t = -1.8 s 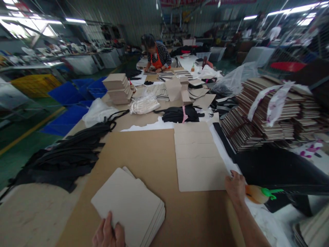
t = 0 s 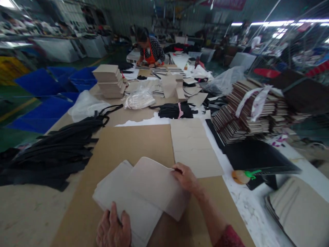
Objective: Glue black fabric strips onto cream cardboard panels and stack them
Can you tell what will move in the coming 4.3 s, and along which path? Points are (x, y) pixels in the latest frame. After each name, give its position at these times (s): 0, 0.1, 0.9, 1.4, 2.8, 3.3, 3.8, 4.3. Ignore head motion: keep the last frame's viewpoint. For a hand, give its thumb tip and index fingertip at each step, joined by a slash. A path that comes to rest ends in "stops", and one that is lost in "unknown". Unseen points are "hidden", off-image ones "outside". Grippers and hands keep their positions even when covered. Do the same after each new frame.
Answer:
stack of cream cardboard panels: (126, 202) (127, 201) (133, 203) (132, 207) (131, 199) (132, 202) (119, 186) hidden
cream cardboard panel: (159, 187) (176, 190) (198, 183) (199, 178) stops
cream cardboard panel: hidden hidden (131, 200) (133, 203) (206, 205) (203, 194) stops
cream cardboard panel: hidden hidden hidden hidden (132, 196) (133, 200) (123, 183) (128, 196)
left hand: (122, 212)/(112, 205) (122, 212)/(112, 205) (121, 215)/(113, 206) (119, 219)/(112, 208) (124, 212)/(115, 203) (121, 217)/(113, 206) (113, 182)/(109, 178) unknown
right hand: (173, 172)/(169, 173) (184, 171)/(180, 173) (199, 167)/(194, 165) (142, 181)/(141, 174) (206, 188)/(201, 187) (157, 193)/(156, 183) (142, 185)/(138, 177) (150, 197)/(143, 192)

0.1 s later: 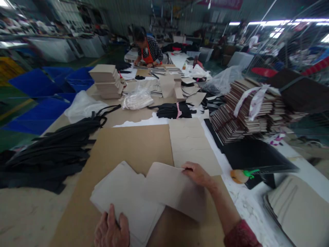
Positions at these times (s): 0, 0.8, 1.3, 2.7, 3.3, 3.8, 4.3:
stack of cream cardboard panels: (125, 202) (131, 205) (131, 209) (129, 200) (131, 204) (117, 188) hidden
cream cardboard panel: (175, 191) (197, 184) (198, 178) stops
cream cardboard panel: hidden (130, 202) (131, 204) (205, 205) (202, 194) stops
cream cardboard panel: hidden hidden hidden (130, 198) (131, 202) (121, 184) (126, 198)
left hand: (120, 214)/(110, 207) (119, 217)/(110, 208) (117, 221)/(110, 210) (122, 214)/(113, 205) (118, 219)/(111, 209) (111, 183)/(106, 179) unknown
right hand: (183, 172)/(179, 173) (197, 167)/(193, 165) (140, 182)/(139, 175) (204, 188)/(200, 188) (156, 194)/(154, 184) (140, 186)/(137, 178) (148, 198)/(141, 193)

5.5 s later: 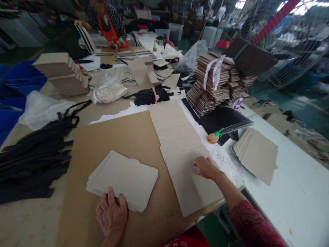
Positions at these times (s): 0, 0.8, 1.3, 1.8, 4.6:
stack of cream cardboard panels: (123, 180) (117, 185) (89, 191) (84, 195) (102, 189)
cream cardboard panel: (125, 178) (125, 178) (125, 178) (96, 187) (125, 118)
right hand: (197, 171)/(194, 167) (131, 185)/(136, 171) (104, 189)/(112, 174) (106, 185)/(107, 175) (122, 123)/(122, 122)

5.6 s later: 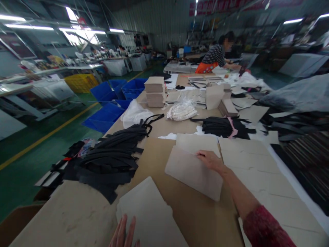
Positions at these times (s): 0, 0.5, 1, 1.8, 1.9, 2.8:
stack of cream cardboard panels: hidden hidden (153, 224) (144, 232) (154, 242) (154, 231)
cream cardboard panel: (194, 172) (196, 157) (196, 155) (198, 158) stops
cream cardboard panel: (149, 218) (149, 218) (149, 218) (157, 237) (173, 214) (197, 180)
right hand: (197, 156)/(195, 158) (196, 148)/(195, 146) (198, 148)/(196, 144) (177, 207)/(175, 210) (187, 189)/(185, 191) (201, 164)/(199, 162)

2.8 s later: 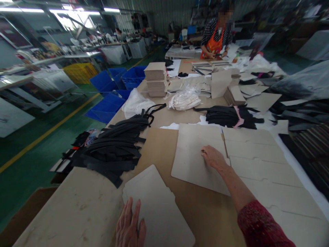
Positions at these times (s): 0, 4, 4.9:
stack of cream cardboard panels: (158, 211) (124, 246) outside
cream cardboard panel: (200, 168) (186, 204) (186, 204)
cream cardboard panel: (158, 210) (158, 210) outside
left hand: (141, 218)/(140, 201) (110, 236)/(115, 216) (110, 236)/(114, 216)
right hand: (205, 153)/(203, 151) (142, 236)/(147, 221) (137, 237)/(135, 235)

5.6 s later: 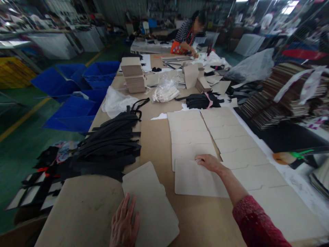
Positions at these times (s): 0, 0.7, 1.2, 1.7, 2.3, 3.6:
stack of cream cardboard panels: (151, 204) (152, 213) (147, 216) (148, 208) (149, 207) (146, 213)
cream cardboard panel: (151, 203) (151, 203) (142, 221) (198, 218) (206, 205) (203, 216)
cream cardboard panel: hidden hidden hidden (148, 206) (148, 206) (142, 209)
right hand: (200, 163)/(195, 161) (170, 190)/(168, 184) (160, 206)/(157, 201) (204, 193)/(205, 199) (209, 186)/(204, 185) (158, 202)/(155, 201)

